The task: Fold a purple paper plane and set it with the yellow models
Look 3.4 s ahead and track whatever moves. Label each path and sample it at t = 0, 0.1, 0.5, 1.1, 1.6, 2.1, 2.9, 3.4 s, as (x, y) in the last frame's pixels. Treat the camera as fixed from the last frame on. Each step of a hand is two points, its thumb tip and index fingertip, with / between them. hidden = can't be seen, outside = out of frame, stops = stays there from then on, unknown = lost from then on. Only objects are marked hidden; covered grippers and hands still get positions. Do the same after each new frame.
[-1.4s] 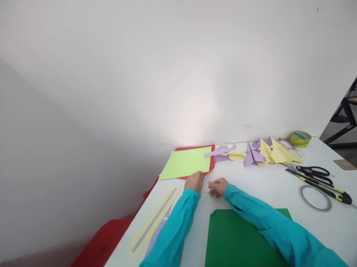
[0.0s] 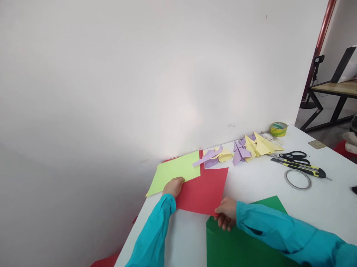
red paper sheet: (203, 190) (210, 190) (237, 215) (243, 207) (245, 203) (243, 207) (249, 211) (248, 212)
right hand: (213, 210)/(216, 220) (231, 212)/(235, 218) (278, 229)/(288, 237) (277, 210)/(281, 219) (274, 210)/(280, 219) (281, 218)/(289, 225) (254, 210)/(246, 189) (254, 212)/(246, 192)

